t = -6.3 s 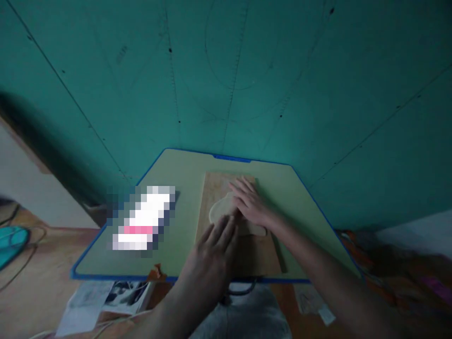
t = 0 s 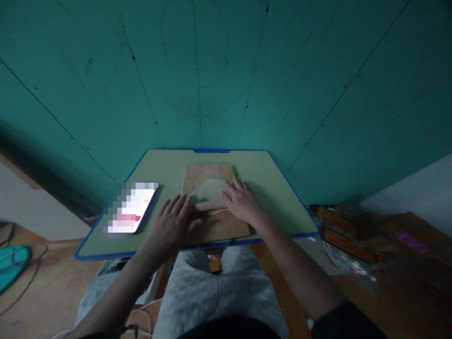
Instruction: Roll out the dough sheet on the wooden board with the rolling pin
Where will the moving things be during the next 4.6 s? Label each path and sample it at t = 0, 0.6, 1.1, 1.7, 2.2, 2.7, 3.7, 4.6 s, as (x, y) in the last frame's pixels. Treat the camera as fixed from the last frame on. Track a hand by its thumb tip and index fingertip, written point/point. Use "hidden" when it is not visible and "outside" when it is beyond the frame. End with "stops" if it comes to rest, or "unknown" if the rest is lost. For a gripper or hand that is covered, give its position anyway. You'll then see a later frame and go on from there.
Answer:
wooden rolling pin: (209, 206) (213, 215) (215, 216) (221, 217) (214, 223) (225, 216) (223, 200) (232, 198)
left hand: (200, 221)/(193, 198) (199, 229)/(196, 208) (202, 236)/(196, 208) (189, 220)/(197, 211) (196, 227)/(197, 216) (211, 203)/(213, 189) (236, 184)/(243, 175) (249, 176)/(247, 172)
right hand: (220, 194)/(223, 184) (232, 221)/(226, 207) (241, 217)/(239, 204) (249, 219)/(247, 209) (240, 227)/(235, 219) (238, 226)/(232, 224) (211, 237)/(203, 222) (237, 224)/(223, 199)

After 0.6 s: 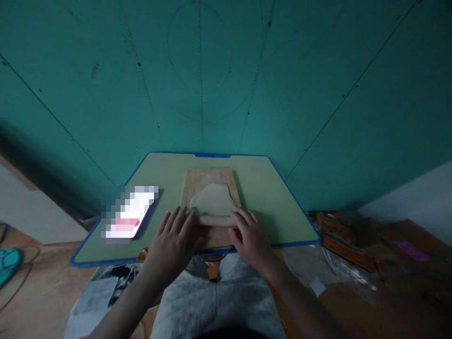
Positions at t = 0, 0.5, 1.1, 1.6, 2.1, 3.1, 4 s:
wooden rolling pin: (213, 220) (215, 221) (222, 223) (214, 228) (225, 221) (223, 206) (232, 203)
left hand: (199, 235)/(196, 213) (202, 242)/(196, 213) (189, 226)/(197, 217) (196, 232)/(197, 221) (211, 208)/(213, 193) (236, 188)/(244, 180) (250, 182)/(248, 177)
right hand: (232, 227)/(226, 213) (242, 223)/(239, 210) (250, 226)/(247, 215) (241, 234)/(236, 225) (238, 232)/(232, 230) (211, 243)/(203, 228) (237, 230)/(224, 204)

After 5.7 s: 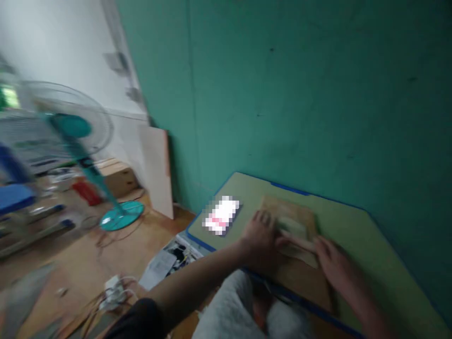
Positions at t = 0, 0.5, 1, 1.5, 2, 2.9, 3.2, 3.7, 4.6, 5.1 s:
wooden rolling pin: (299, 243) (289, 230) (291, 222) (293, 219) (292, 237) (290, 225) (291, 225) (291, 234) (295, 235) (299, 237)
left hand: (289, 242)/(276, 221) (284, 226)/(276, 209) (287, 211)/(282, 200) (288, 206)/(278, 197) (290, 250)/(282, 222) (288, 226)/(278, 206) (285, 229)/(280, 210) (296, 280)/(314, 267) (308, 280)/(320, 281) (315, 287)/(325, 281)
right hand: (281, 228)/(281, 219) (304, 228)/(306, 221) (301, 211)/(301, 209) (304, 205)/(306, 204) (302, 242)/(305, 226) (302, 220)/(303, 213) (305, 216)/(304, 211) (281, 201)/(282, 203) (284, 205)/(283, 201) (292, 207)/(291, 206)

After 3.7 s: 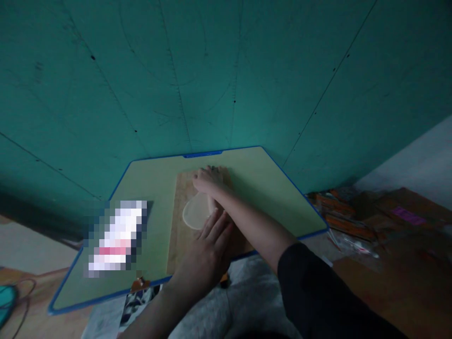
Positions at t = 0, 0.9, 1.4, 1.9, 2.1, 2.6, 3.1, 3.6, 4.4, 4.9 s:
wooden rolling pin: (213, 203) (217, 202) (220, 201) (226, 199) (229, 196) (209, 212) (207, 205) (209, 222) (210, 203) (209, 216)
left hand: (225, 245)/(234, 224) (233, 238)/(241, 231) (239, 240)/(245, 228) (255, 238)/(259, 238) (242, 231)/(252, 222) (187, 219)/(197, 205) (192, 202)/(189, 191) (203, 240)/(192, 215) (197, 200)/(194, 197) (204, 226)/(191, 208)
right hand: (195, 175)/(199, 175) (200, 177)/(200, 172) (207, 175)/(209, 173) (216, 175)/(213, 173) (224, 174)/(223, 170) (222, 192)/(219, 180) (215, 191)/(215, 180) (226, 222)/(223, 200) (219, 190)/(218, 182) (223, 210)/(220, 194)

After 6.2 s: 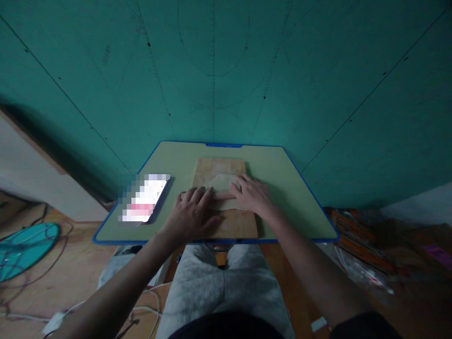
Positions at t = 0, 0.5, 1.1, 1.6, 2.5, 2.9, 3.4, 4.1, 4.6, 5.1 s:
left hand: (220, 215)/(213, 189) (214, 224)/(214, 190) (212, 224)/(216, 196) (214, 204)/(213, 190) (212, 205)/(213, 191) (211, 205)/(212, 191) (210, 203)/(212, 192) (208, 158)/(207, 168) (200, 159)/(199, 168) (200, 164)/(201, 162)
right hand: (230, 183)/(233, 181) (231, 184)/(234, 182) (234, 187)/(235, 181) (222, 228)/(217, 194) (218, 228)/(217, 191) (219, 226)/(217, 191) (213, 214)/(215, 191) (235, 160)/(232, 165) (246, 162)/(246, 168) (247, 167)/(244, 167)

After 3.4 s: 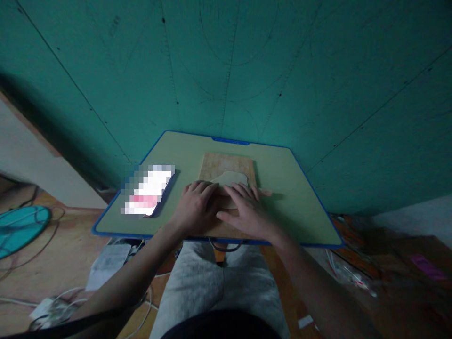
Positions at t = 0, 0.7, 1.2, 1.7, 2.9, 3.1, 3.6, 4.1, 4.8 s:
left hand: (217, 201)/(219, 189) (218, 153)/(216, 163) (211, 154)/(208, 163) (210, 159)/(210, 157) (199, 164)/(202, 160) (197, 162)/(201, 159) (203, 161)/(205, 163) (199, 167)/(202, 170) (211, 175)/(210, 183)
right hand: (220, 212)/(222, 188) (246, 158)/(242, 162) (255, 160)/(254, 167) (254, 165)/(251, 166) (256, 170)/(253, 171) (257, 170)/(254, 171) (256, 169)/(254, 168) (255, 167)/(253, 166) (228, 185)/(225, 171)

